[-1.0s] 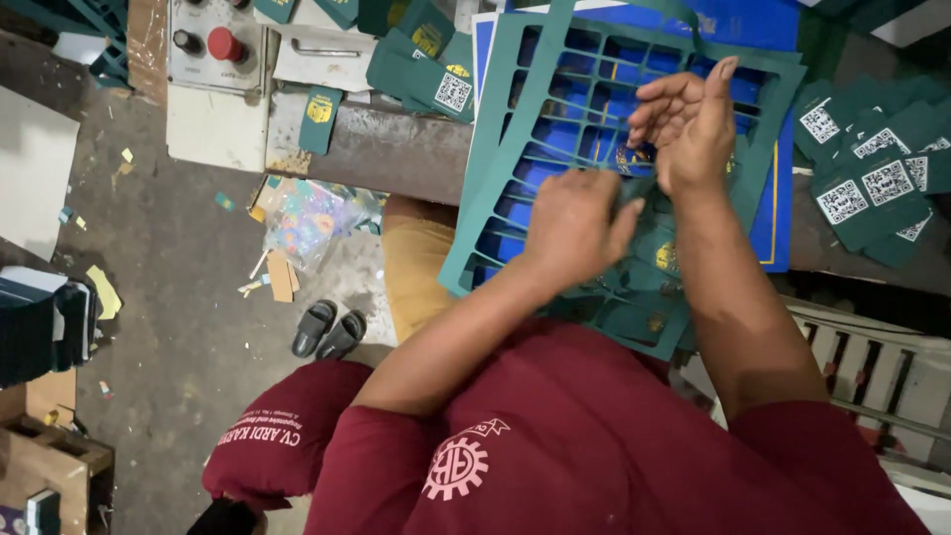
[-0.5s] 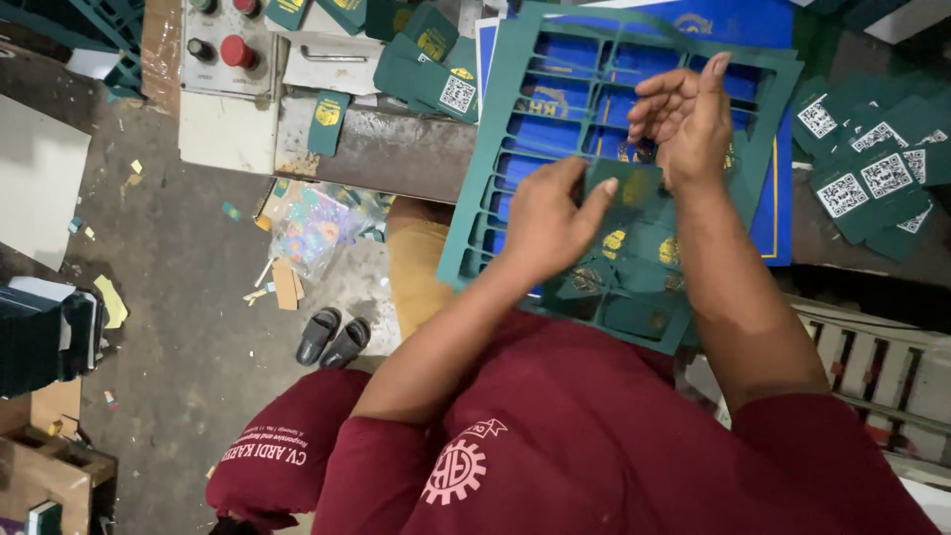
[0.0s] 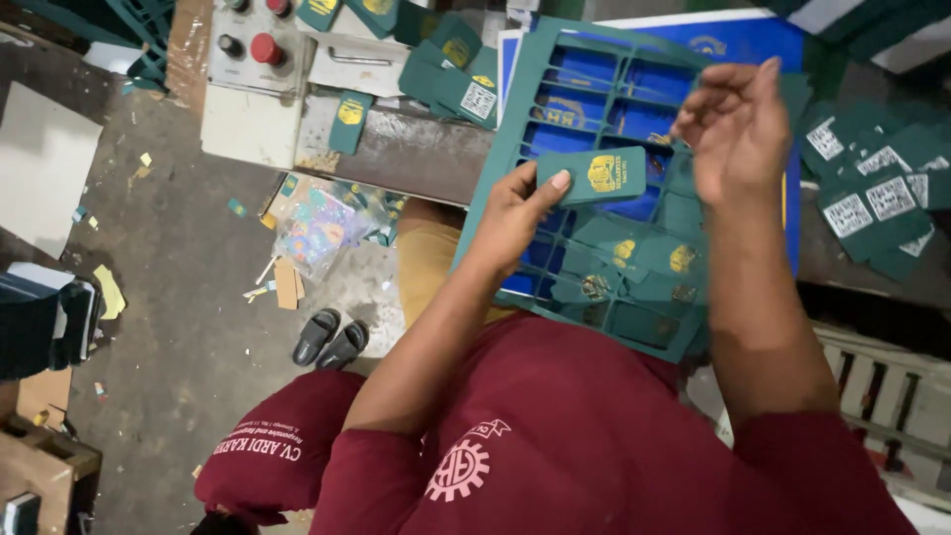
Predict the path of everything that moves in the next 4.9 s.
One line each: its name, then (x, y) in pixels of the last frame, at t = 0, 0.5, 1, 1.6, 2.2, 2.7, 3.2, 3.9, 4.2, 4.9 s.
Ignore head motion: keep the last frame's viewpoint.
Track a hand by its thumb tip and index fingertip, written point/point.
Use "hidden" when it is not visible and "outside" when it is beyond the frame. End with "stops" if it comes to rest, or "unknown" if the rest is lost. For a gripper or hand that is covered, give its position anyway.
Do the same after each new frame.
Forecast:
stack of green tags with gold logo: (591, 175) (519, 166) (484, 159) outside hidden hidden hidden hidden hidden hidden
stack of green die-cut sheets: (636, 190) (636, 190) (636, 190) (636, 190) (636, 190) (636, 190) (666, 200) (663, 191) stops
left hand: (568, 179)/(571, 182) (501, 180)/(491, 156) (453, 163)/(438, 137) (406, 146)/(384, 129) (399, 147)/(373, 125) (436, 180)/(417, 161) (578, 306)/(571, 288) (564, 289)/(565, 284) (571, 286)/(573, 281) (569, 283)/(585, 256)
right hand: (790, 72)/(715, 86) (549, 178)/(545, 139) (510, 161)/(499, 120) outside outside (636, 208)/(642, 193) (626, 312)/(611, 290) (627, 309)/(627, 282) (622, 308)/(614, 284) (641, 276)/(645, 246)

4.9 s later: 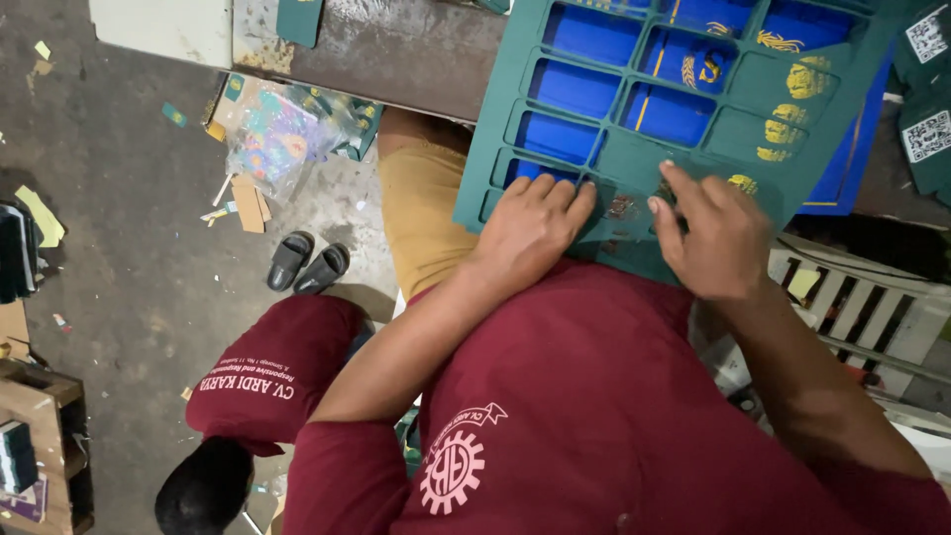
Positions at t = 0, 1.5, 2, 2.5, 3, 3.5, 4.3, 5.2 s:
stack of green die-cut sheets: (681, 89) (676, 89) (670, 89) (662, 85) (665, 89) (673, 92) (674, 91) (665, 107)
left hand: (569, 218)/(587, 185) (618, 207)/(583, 120) (495, 208)/(468, 188) (497, 217)/(494, 204) (497, 221)/(495, 213) (499, 220)/(494, 213) (501, 238)/(415, 193) (585, 227)/(596, 200)
right hand: (651, 206)/(659, 171) (631, 190)/(638, 141) (624, 187)/(635, 141) (626, 174)/(630, 130) (628, 173)/(642, 135) (608, 141)/(636, 152) (600, 123)/(629, 155) (606, 120)/(631, 154)

